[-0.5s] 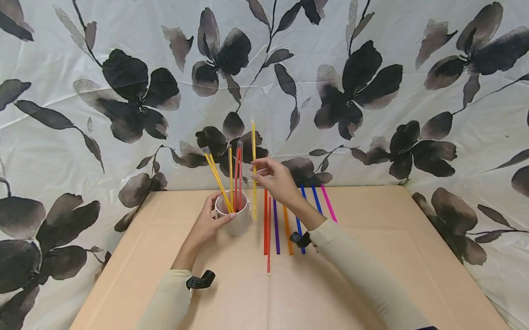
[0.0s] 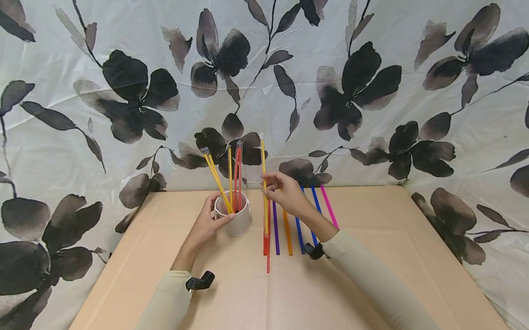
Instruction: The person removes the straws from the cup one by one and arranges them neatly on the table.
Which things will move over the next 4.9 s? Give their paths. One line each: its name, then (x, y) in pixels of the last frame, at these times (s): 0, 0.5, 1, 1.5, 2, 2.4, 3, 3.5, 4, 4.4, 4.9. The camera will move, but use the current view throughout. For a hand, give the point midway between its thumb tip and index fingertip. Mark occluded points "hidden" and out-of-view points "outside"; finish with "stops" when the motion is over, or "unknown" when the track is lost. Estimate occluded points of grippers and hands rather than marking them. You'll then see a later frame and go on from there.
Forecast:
yellow straw in clear wrapper: (264, 185) (275, 205) (279, 220) (281, 228) (282, 235) (282, 237) (283, 237) (282, 241) stops
right hand: (262, 186) (272, 204) (275, 219) (276, 226) (276, 232) (276, 233) (277, 233) (277, 233) (277, 237) (278, 243) (273, 245)

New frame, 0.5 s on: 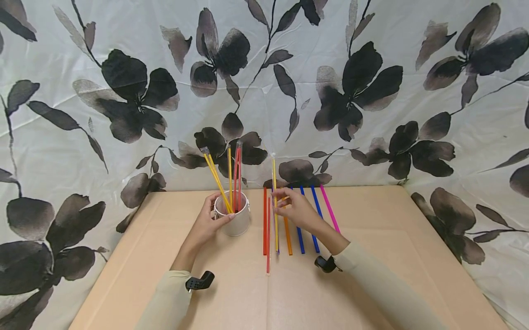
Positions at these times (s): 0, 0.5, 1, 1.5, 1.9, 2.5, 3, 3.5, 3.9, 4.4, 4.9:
yellow straw in clear wrapper: (275, 204) (279, 220) (281, 228) (282, 235) (281, 237) (283, 237) (282, 241) stops
right hand: (271, 204) (275, 219) (276, 226) (276, 232) (276, 233) (277, 233) (277, 233) (277, 237) (277, 243) (273, 245) (265, 234)

